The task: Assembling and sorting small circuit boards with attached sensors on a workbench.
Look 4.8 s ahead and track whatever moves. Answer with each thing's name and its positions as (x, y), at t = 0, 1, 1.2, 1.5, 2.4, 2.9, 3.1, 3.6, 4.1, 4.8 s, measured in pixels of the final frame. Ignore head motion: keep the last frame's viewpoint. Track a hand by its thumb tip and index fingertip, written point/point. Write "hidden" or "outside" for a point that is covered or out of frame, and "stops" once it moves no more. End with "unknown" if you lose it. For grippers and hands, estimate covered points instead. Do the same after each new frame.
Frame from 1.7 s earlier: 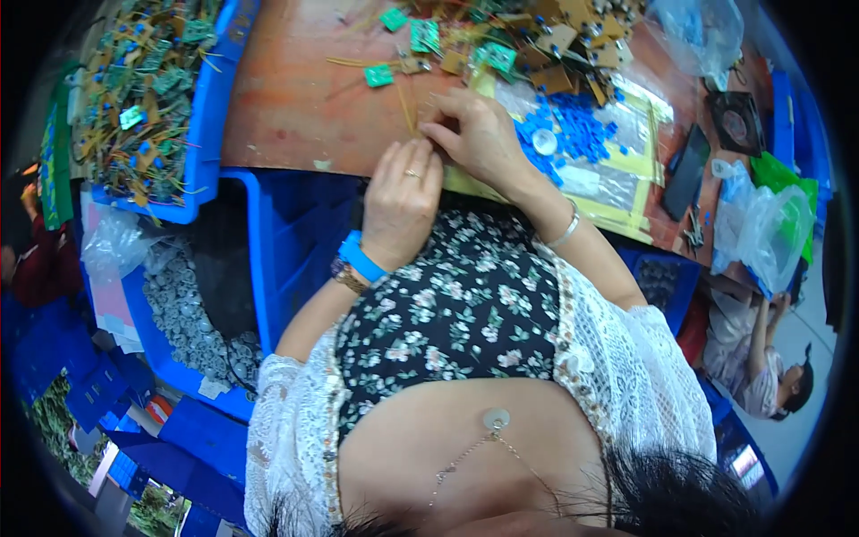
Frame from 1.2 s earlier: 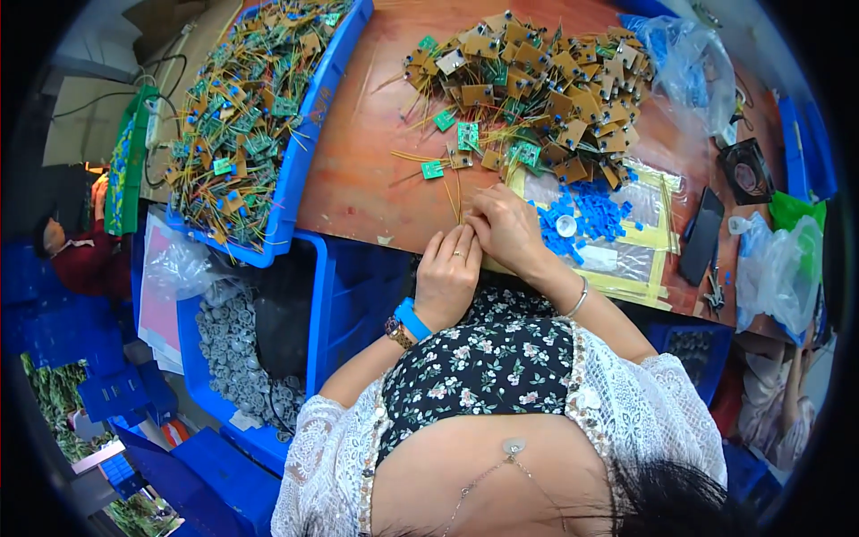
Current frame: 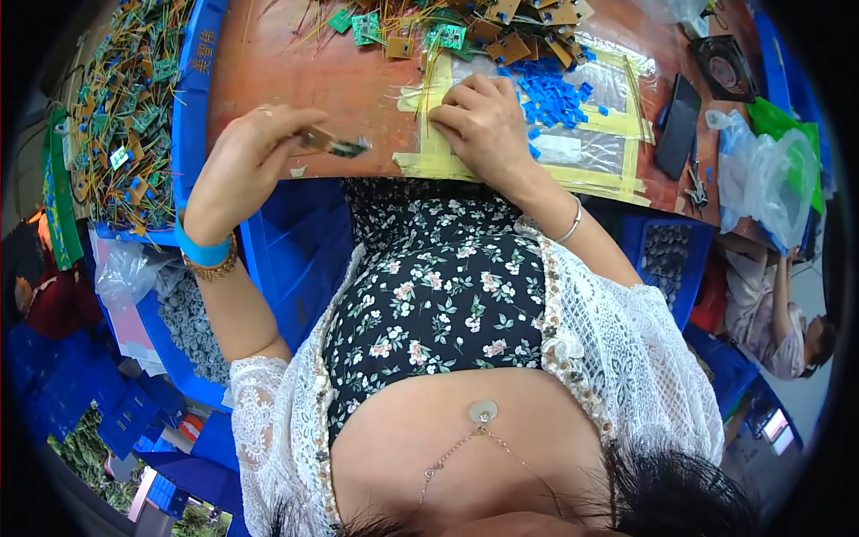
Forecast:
wired circuit board with sensor: hidden (403, 130) (399, 130) (397, 137) (144, 79) hidden hidden hidden hidden hidden
wired circuit board with sensor: (366, 28) (366, 28) (366, 28) (366, 28) (366, 28) (360, 59) (357, 71) (405, 146) (407, 142) hidden
left hand: (299, 137)/(323, 111) (390, 179)/(413, 148) (385, 183)/(416, 149) (382, 182)/(415, 148) (153, 96)/(133, 80) (389, 60)/(395, 41) (355, 71)/(356, 56) (403, 125)/(398, 117) (416, 169)/(411, 142) (413, 167)/(409, 139)
right hand: (443, 124)/(443, 116) (446, 131)/(448, 125) (422, 130)/(429, 125) (401, 120)/(407, 114) (477, 78)/(478, 67) (449, 111)/(447, 103) (452, 111)/(451, 102) (436, 122)/(444, 117) (407, 117)/(414, 111) (400, 119)/(408, 115)

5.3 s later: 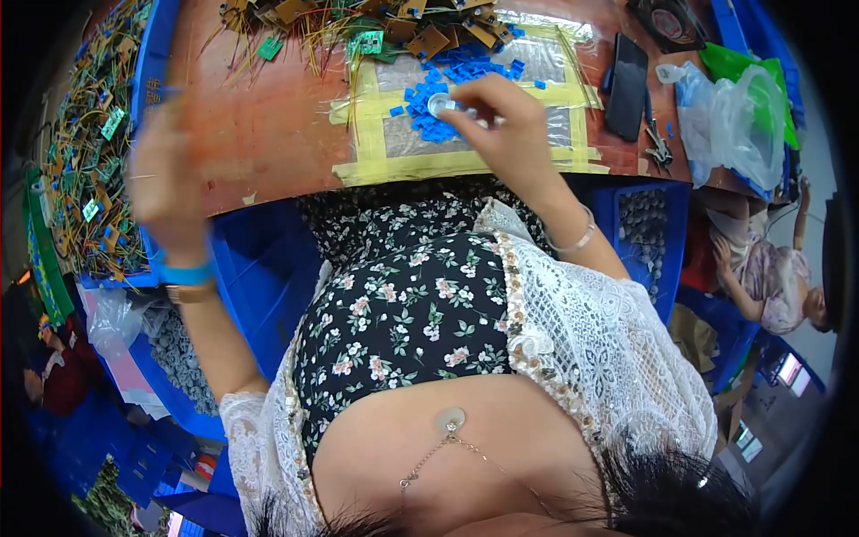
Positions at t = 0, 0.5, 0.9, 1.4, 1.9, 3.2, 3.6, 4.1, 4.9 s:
wired circuit board with sensor: (366, 43) (366, 43) (308, 92) (281, 138) (329, 145) hidden hidden hidden hidden
wired circuit board with sensor: (270, 47) (270, 47) (270, 47) (270, 47) (270, 47) (270, 47) (270, 47) (270, 47) (283, 112)
small blue plastic cap: hidden hidden hidden hidden (372, 113) (336, 118) (341, 115) hidden hidden
left hand: (181, 140)/(172, 122) (355, 94)/(347, 61) (307, 97)/(309, 76) (278, 164)/(278, 135) (328, 131)/(327, 103) (357, 164)/(352, 135) (357, 164)/(351, 136) (108, 127)/(83, 126) (270, 121)/(275, 105)
right hand: (435, 122)/(451, 104) (430, 144)/(445, 123) (412, 133)/(412, 113) (380, 116)/(380, 107) (376, 115)/(372, 104) (342, 121)/(350, 111) (347, 120)/(353, 111) (391, 136)/(375, 115) (376, 129)/(374, 121)

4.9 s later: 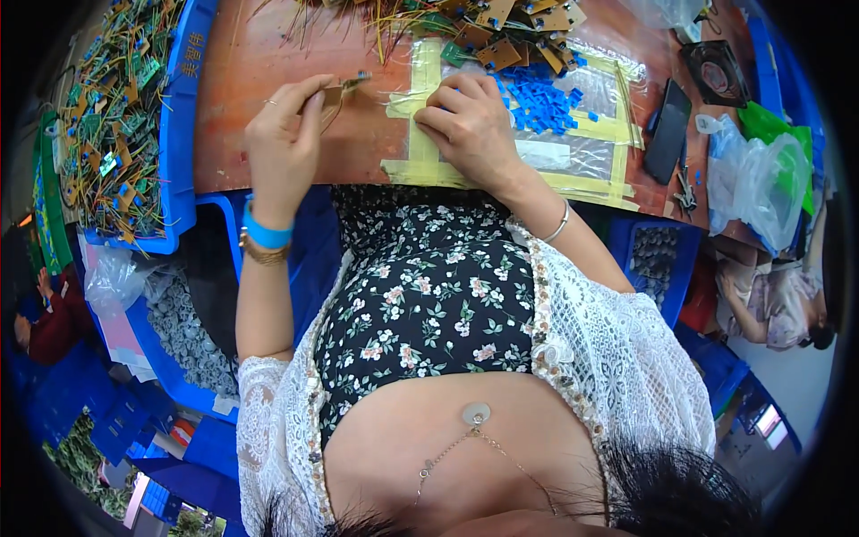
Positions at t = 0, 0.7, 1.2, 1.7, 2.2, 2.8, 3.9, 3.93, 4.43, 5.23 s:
wired circuit board with sensor: (338, 91) (386, 145) (366, 144) (368, 140) (372, 150) hidden hidden hidden hidden hidden
wired circuit board with sensor: hidden hidden hidden hidden hidden hidden hidden hidden (304, 46) (359, 121)
small blue plastic cap: hidden (423, 132) (414, 126) (404, 128) hidden hidden hidden hidden hidden hidden
left hand: (322, 98)/(330, 82) (304, 86)/(316, 50) (376, 178)/(390, 149) (370, 181)/(387, 154) (367, 184)/(379, 158) (363, 186)/(380, 159) outside outside (327, 51)/(315, 20) (378, 169)/(374, 136)
right hand: (428, 126)/(428, 118) (443, 123)/(439, 116) (427, 134)/(430, 126) (412, 129)/(417, 124) (370, 126)/(376, 118) (374, 126)/(381, 122) (450, 95)/(440, 83) (448, 96)/(439, 83) (438, 113)/(437, 99) (431, 134)/(423, 126)

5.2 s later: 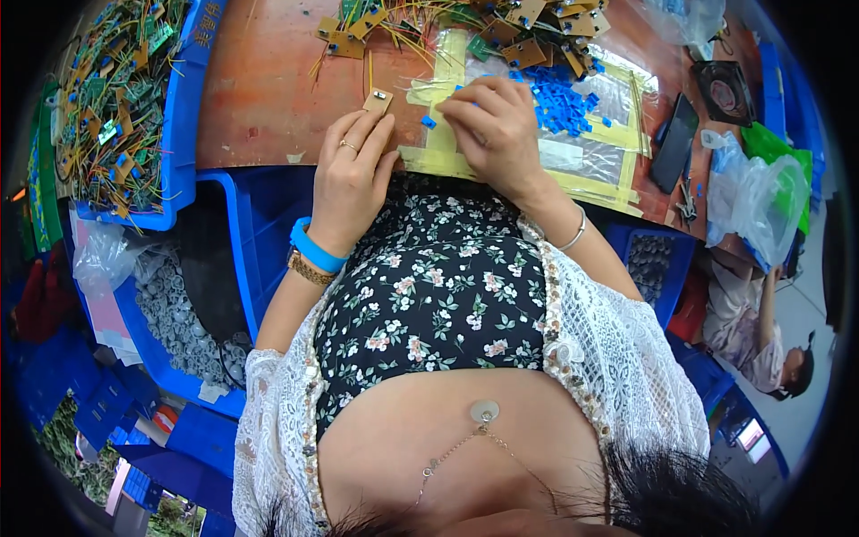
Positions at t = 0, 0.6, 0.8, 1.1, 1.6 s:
small blue plastic cap: (428, 122) (427, 112) (426, 114) (385, 108) hidden
left hand: (393, 154)/(392, 120) (402, 163)/(405, 124) (403, 164)/(403, 127) (405, 160)/(404, 127) (417, 163)/(410, 126)
right hand: (450, 124)/(444, 114) (434, 119)/(437, 109) (433, 119)/(437, 110) (396, 112)/(403, 104) (402, 105)/(418, 102)

